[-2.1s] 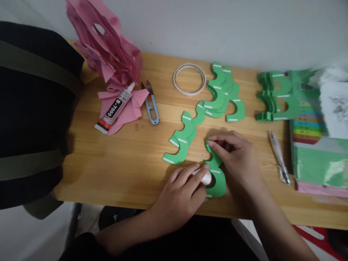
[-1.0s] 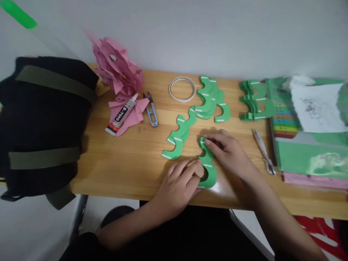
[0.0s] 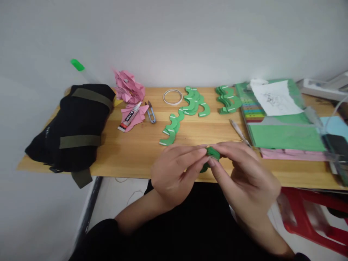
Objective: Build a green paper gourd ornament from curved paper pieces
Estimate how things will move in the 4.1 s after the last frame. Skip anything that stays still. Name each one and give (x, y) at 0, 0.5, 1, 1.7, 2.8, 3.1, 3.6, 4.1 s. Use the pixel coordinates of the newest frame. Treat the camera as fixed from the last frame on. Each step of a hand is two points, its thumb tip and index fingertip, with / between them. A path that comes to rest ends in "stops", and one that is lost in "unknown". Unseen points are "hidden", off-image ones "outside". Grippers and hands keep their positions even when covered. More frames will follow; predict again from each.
stack of curved green paper pieces (gourd ornament): (209, 157) (216, 168) (220, 170) (220, 171) (216, 177) (214, 174) (214, 172) (211, 173)
left hand: (205, 156)/(210, 153) (210, 168)/(216, 168) (212, 171)/(218, 172) (213, 171)/(213, 175) (215, 174)/(216, 178) (215, 174)/(216, 165) (216, 169)/(220, 159) (214, 165)/(220, 160)
right hand: (210, 161)/(212, 148) (218, 170)/(219, 161) (221, 174)/(221, 165) (222, 173)/(216, 164) (215, 177)/(217, 165) (216, 176)/(217, 164) (215, 171)/(219, 158) (213, 169)/(218, 158)

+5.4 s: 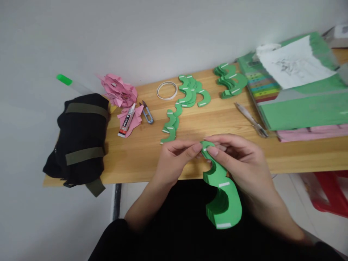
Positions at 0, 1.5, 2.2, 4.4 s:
stack of curved green paper pieces (gourd ornament): (221, 186) (212, 176) (206, 182) (206, 187)
left hand: (205, 147)/(202, 151) (204, 149)/(202, 150) (208, 158)/(208, 161) (211, 158)/(208, 162)
right hand: (207, 150)/(209, 141) (216, 159)/(205, 151) (215, 162)/(212, 162) (225, 170)/(214, 160)

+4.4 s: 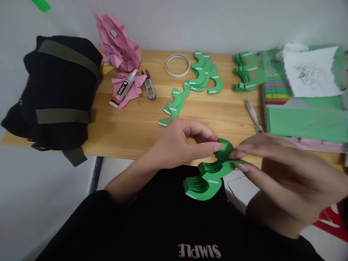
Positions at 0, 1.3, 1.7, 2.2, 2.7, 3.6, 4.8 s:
stack of curved green paper pieces (gourd ornament): (212, 173) (223, 175) (225, 175) (229, 175) (230, 168) (204, 126) (195, 135)
left hand: (222, 146)/(218, 149) (226, 151)/(224, 149) (232, 151)/(226, 150) (230, 148)/(227, 151) (228, 144)/(222, 140) (202, 151)/(200, 127) (195, 149)/(191, 147)
right hand: (236, 160)/(234, 147) (233, 151)/(255, 122) (234, 151)/(256, 122) (235, 151)/(256, 123) (229, 147)/(226, 148) (205, 133)/(202, 113) (234, 139)/(219, 137)

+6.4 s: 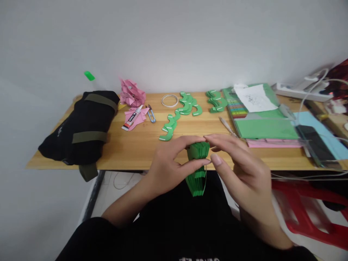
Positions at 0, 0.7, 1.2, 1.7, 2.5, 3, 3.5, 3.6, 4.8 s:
stack of curved green paper pieces (gourd ornament): (198, 167) (198, 166) (198, 167) (198, 172) (199, 178) (200, 179) (198, 178) (198, 177) (193, 131)
left hand: (208, 160)/(210, 142) (209, 167)/(211, 146) (210, 170)/(213, 148) (211, 174)/(212, 150) (215, 181)/(215, 157) (214, 179)/(212, 158) (211, 173)/(207, 153) (210, 169)/(204, 150) (201, 142)/(193, 128)
right hand: (212, 159)/(207, 140) (219, 167)/(217, 149) (216, 165)/(216, 153) (217, 166)/(213, 159) (220, 170)/(213, 169) (225, 174)/(221, 180) unknown

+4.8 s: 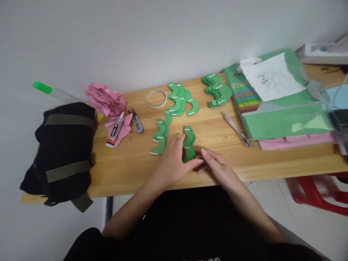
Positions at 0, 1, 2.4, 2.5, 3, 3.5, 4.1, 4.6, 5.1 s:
stack of curved green paper pieces (gourd ornament): (189, 144) (183, 150) (187, 155) stops
left hand: (199, 158)/(188, 137) (182, 150)/(179, 141) (179, 154)/(188, 149) (179, 156)/(188, 150) (181, 157)/(188, 151) (181, 157)/(188, 151) (180, 156)/(189, 150) (179, 155)/(186, 149) (183, 158)/(191, 151)
right hand: (199, 151)/(193, 158) (190, 162)/(193, 145) (193, 146)/(187, 143) (193, 146)/(187, 144) (192, 146)/(188, 145) (193, 147)/(191, 148) (191, 145)/(191, 146) (197, 142)/(199, 142) (201, 151)/(195, 142)

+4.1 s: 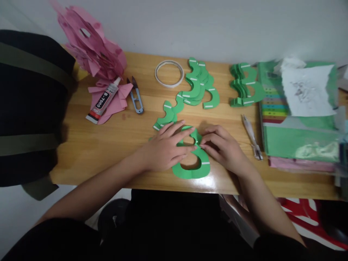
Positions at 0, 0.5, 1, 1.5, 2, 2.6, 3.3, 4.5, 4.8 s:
right hand: (203, 145)/(202, 146) (211, 144)/(212, 144) (213, 155)/(206, 141) (208, 156)/(203, 142) (207, 157)/(203, 143) (202, 156)/(202, 144) (209, 160)/(206, 144) (205, 155)/(198, 144) (254, 118)/(246, 113)

